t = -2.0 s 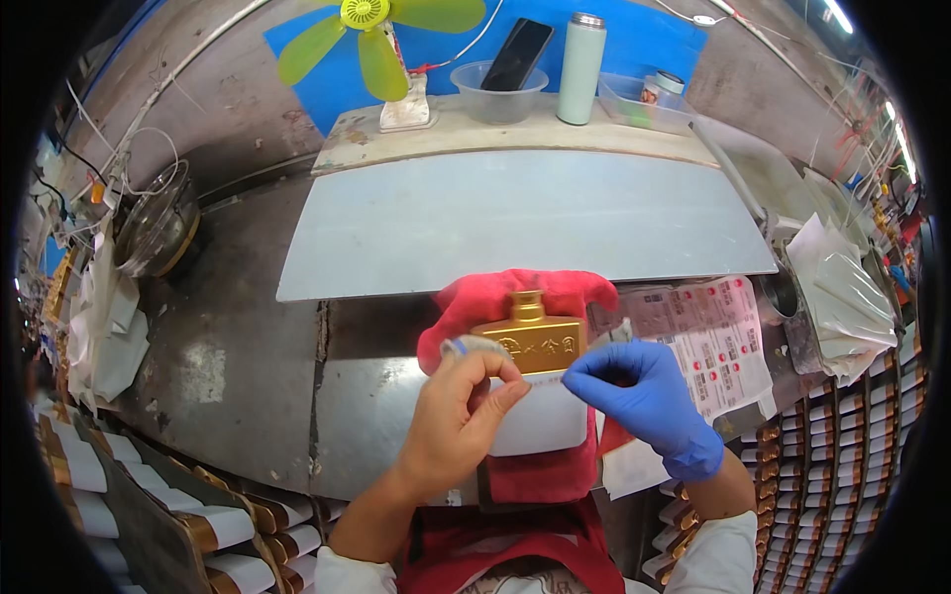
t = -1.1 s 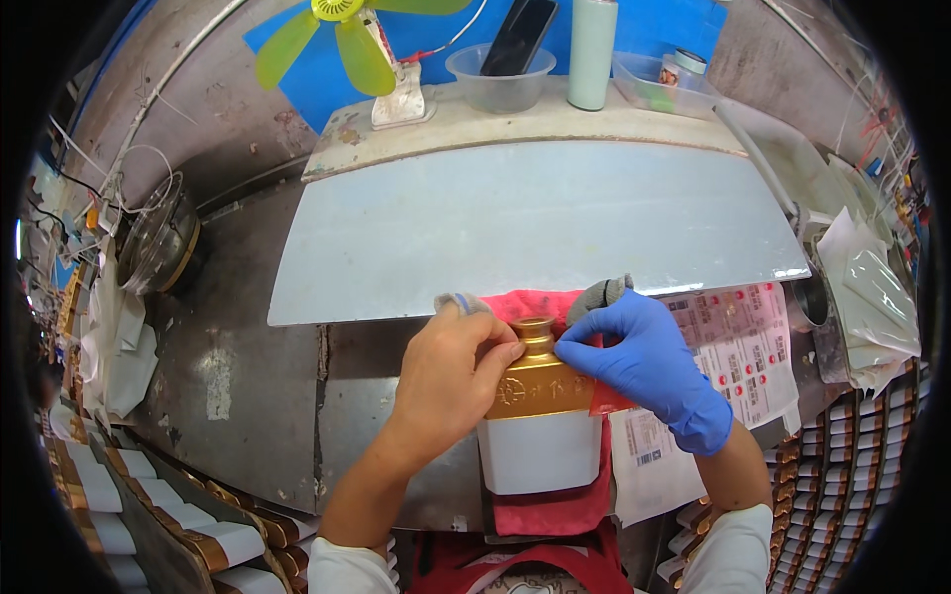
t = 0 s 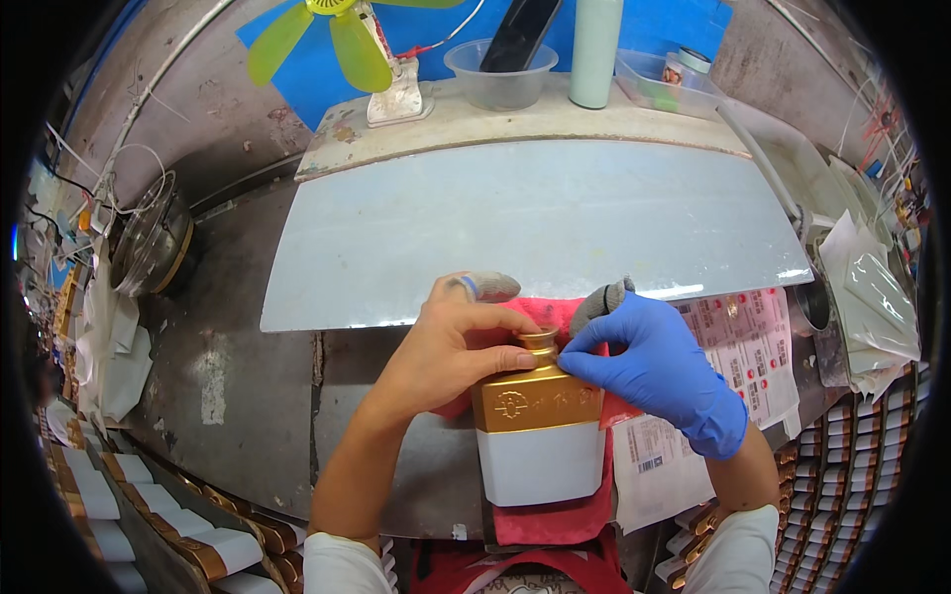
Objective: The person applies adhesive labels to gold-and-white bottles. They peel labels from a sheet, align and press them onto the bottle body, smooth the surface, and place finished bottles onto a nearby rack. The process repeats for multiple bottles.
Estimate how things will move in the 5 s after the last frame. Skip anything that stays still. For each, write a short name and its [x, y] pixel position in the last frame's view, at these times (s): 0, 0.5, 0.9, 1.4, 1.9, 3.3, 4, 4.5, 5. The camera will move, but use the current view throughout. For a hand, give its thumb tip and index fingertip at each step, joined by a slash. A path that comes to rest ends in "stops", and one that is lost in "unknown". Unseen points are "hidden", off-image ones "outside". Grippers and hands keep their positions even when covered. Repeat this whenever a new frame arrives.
gold-and-white bottle: [539, 425] [539, 425] [539, 425] [539, 425] [539, 425] [549, 417] [533, 414] [526, 404] [512, 405]
red plastic scraper: [617, 410] [619, 410] [616, 438] [612, 472] [632, 454] hidden [648, 421] [717, 486] [753, 443]
left hand: [530, 362]/[531, 331] [529, 364]/[528, 333] [532, 364]/[530, 332] [529, 364]/[528, 332] [497, 352]/[516, 316] [549, 497]/[553, 461] [537, 493]/[528, 453] [531, 489]/[521, 447] [514, 482]/[499, 443]
right hand: [571, 359]/[572, 355] [574, 360]/[574, 356] [578, 430]/[549, 359] [588, 388]/[569, 313] [601, 368]/[574, 303] [538, 420]/[508, 352] [573, 343]/[556, 314] [727, 437]/[725, 415] [753, 406]/[792, 378]

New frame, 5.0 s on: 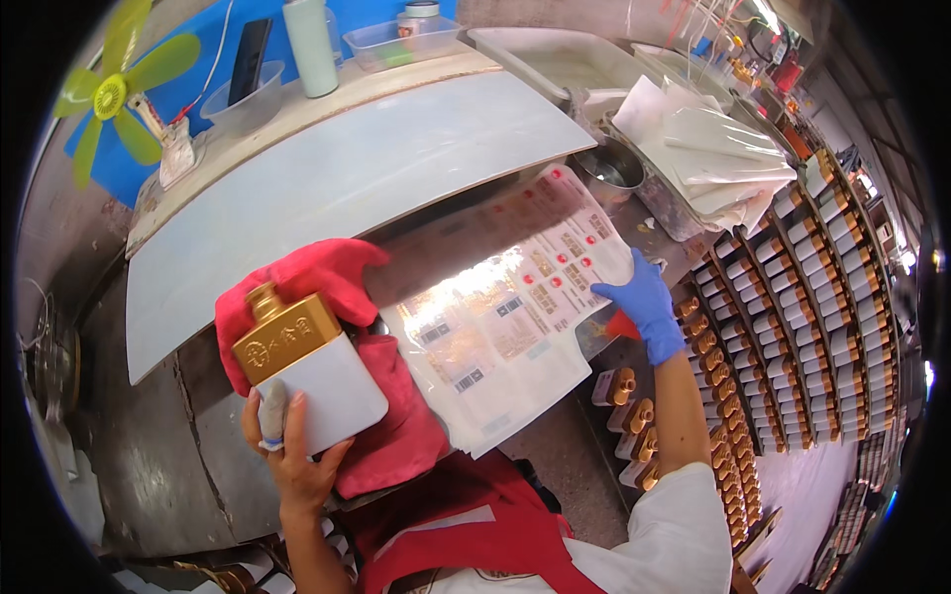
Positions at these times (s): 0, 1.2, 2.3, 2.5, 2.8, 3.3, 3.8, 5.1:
red plastic scraper: [620, 325] [652, 284] [612, 382] [513, 497] [424, 443] hidden hidden hidden
clear label with red logo: [606, 273] [616, 259] [575, 320] [404, 462] [341, 413] [329, 417] [331, 410] [326, 409]
left hand: [344, 438]/[296, 400] [355, 440]/[306, 399] [354, 459]/[298, 420] [318, 492]/[301, 434] [323, 423]/[309, 418] [320, 416]/[291, 398] [297, 408]/[287, 407] [304, 408]/[292, 410]
right hand: [596, 290]/[636, 249] [628, 256]/[640, 254] [570, 327]/[573, 326] [437, 453]/[438, 440] [359, 399]/[365, 391] [356, 417]/[355, 403] [353, 387]/[360, 376] [353, 385]/[358, 376]

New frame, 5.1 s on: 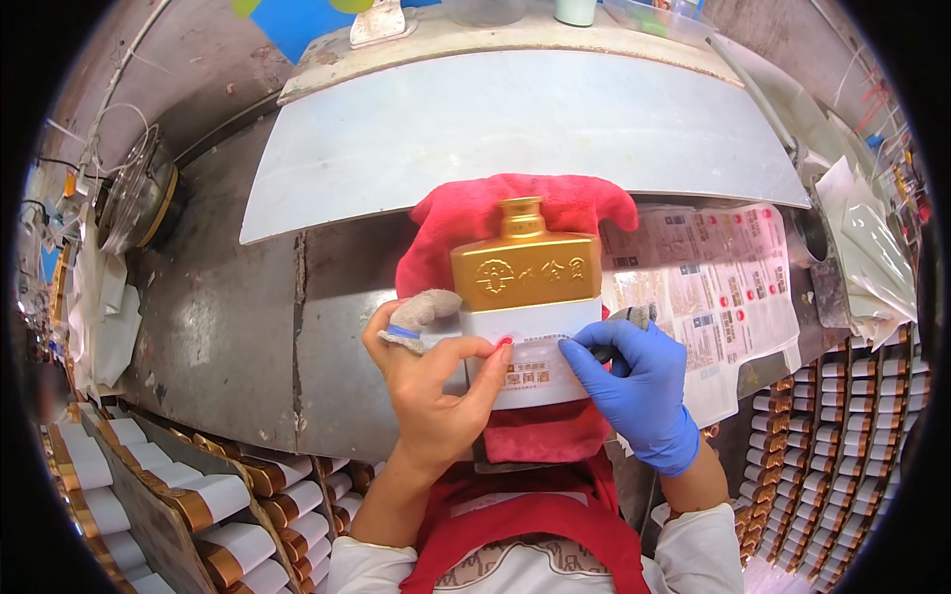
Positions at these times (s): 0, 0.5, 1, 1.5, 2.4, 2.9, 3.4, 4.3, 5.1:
red plastic scraper: hidden hidden hidden hidden [680, 363] [613, 371] [562, 359] [560, 355] [620, 343]
left hand: [497, 353]/[486, 353] [465, 345]/[448, 301] [508, 361]/[523, 313] [507, 367]/[521, 317] [497, 420]/[454, 329] [516, 415]/[462, 324] [522, 405]/[466, 325] [528, 405]/[460, 319] [489, 405]/[429, 333]
right hand: [572, 349]/[582, 341] [605, 345]/[628, 286] [558, 354]/[593, 293] [553, 363]/[587, 300] [694, 376]/[685, 328] [610, 405]/[644, 332] [565, 392]/[582, 330] [564, 382]/[579, 323] [614, 371]/[650, 310]

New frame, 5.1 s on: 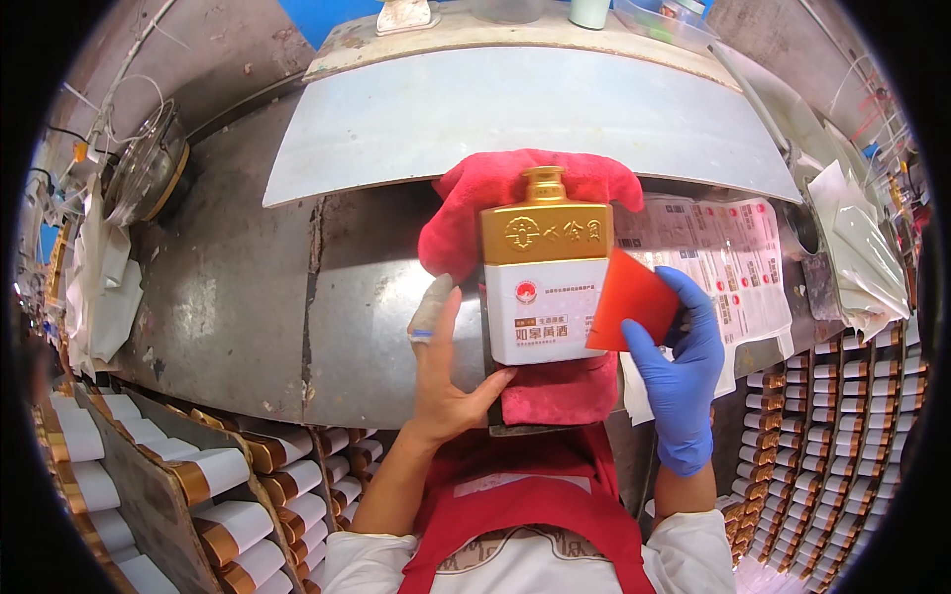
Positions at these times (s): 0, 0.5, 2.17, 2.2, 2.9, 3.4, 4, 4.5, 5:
red plastic scraper: [630, 303] [580, 317] [658, 335] [653, 339] [613, 363] [612, 362] [608, 356] [565, 320] [544, 277]
left hand: [502, 371]/[450, 294] [510, 371]/[463, 288] [505, 346]/[464, 271] [505, 339]/[464, 264] [522, 306]/[473, 240] [524, 305]/[472, 235] [546, 321]/[472, 234] [510, 302]/[472, 235] [478, 297]/[478, 240]
right hand: [626, 329]/[657, 273] [578, 345]/[600, 287] [679, 318]/[676, 289] [685, 319]/[670, 295] [584, 318]/[606, 272] [583, 321]/[605, 273] [583, 315]/[601, 270] [561, 337]/[577, 287] [567, 307]/[554, 287]

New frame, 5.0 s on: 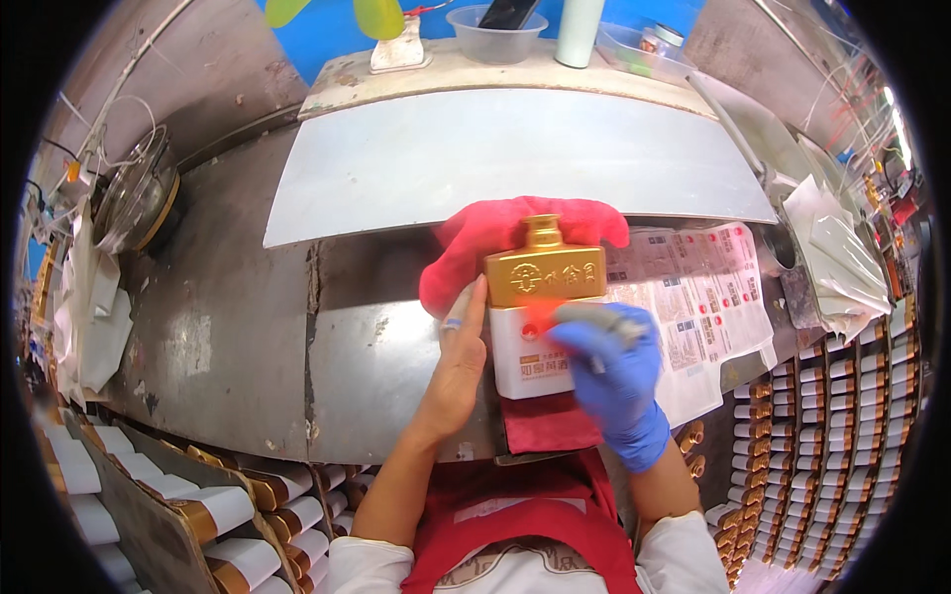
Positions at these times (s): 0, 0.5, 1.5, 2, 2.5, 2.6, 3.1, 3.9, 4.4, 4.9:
gold-and-white bottle: [547, 309] [546, 311] [674, 381] [773, 483] [706, 492] stops
red plastic scraper: [544, 319] [580, 330] [715, 467] [754, 499] [698, 502] [699, 500] [703, 489] [722, 427] [625, 403] [682, 411]
left hand: [482, 339]/[477, 284] [478, 362]/[473, 301] [500, 371]/[465, 312] [592, 391]/[625, 339] [535, 398]/[541, 343] [518, 417]/[512, 367] unknown
right hand: [565, 344]/[555, 329] [597, 363]/[581, 362] [710, 424]/[714, 409] [766, 479]/[768, 480] [713, 504]/[722, 496] [722, 478]/[730, 475] [741, 357]/[747, 343] [714, 385]/[710, 362] [589, 363]/[589, 310] [669, 358]/[668, 332]

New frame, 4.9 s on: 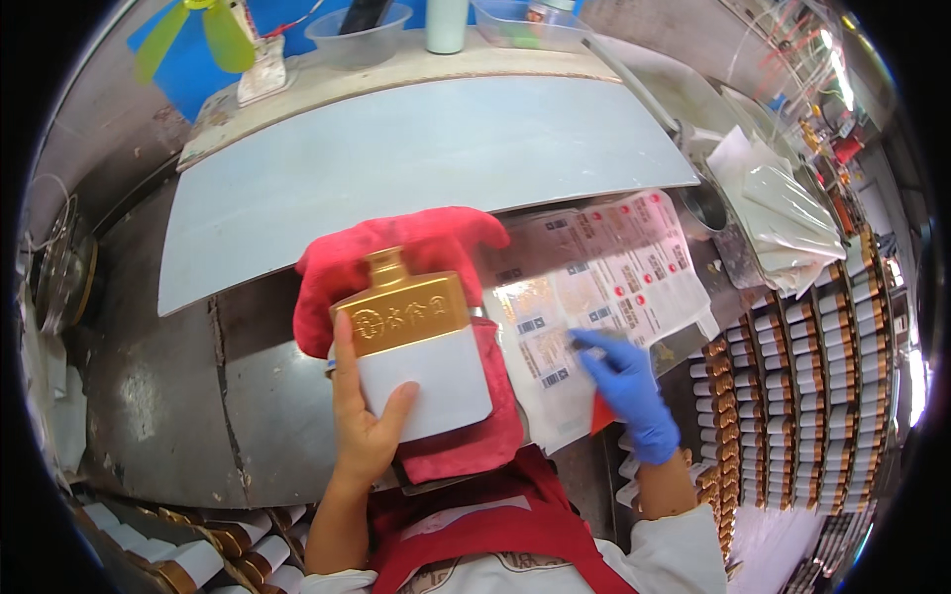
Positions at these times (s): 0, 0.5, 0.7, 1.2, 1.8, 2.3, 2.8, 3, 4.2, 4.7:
gold-and-white bottle: [413, 349] [409, 345] [408, 345] [409, 344] [396, 362] [406, 350] [415, 346] stops
red plastic scraper: [602, 411] [618, 428] [624, 433] [696, 320] [702, 178] [721, 232] [816, 214] [793, 277] [722, 179] [713, 319]
grey rag: hidden [697, 149] [697, 149] [697, 149] [679, 140] [702, 205] [762, 166] [733, 241] [697, 139] [704, 144]
left hand: [409, 385]/[342, 312] [404, 382]/[331, 313] [400, 378]/[330, 308] [393, 385]/[331, 314] [384, 402]/[325, 337] [394, 396]/[327, 317] [534, 401]/[548, 362] [553, 384]/[548, 336] [576, 409]/[579, 353] [566, 415]/[562, 357]
right hand: [579, 357]/[575, 328] [644, 428]/[626, 397] [629, 387]/[620, 351] [688, 270]/[689, 256] [687, 148]/[686, 155] [702, 208]/[708, 208] [796, 158]/[791, 159] [765, 209]/[758, 201] [713, 133]/[720, 127] [706, 270]/[708, 248]

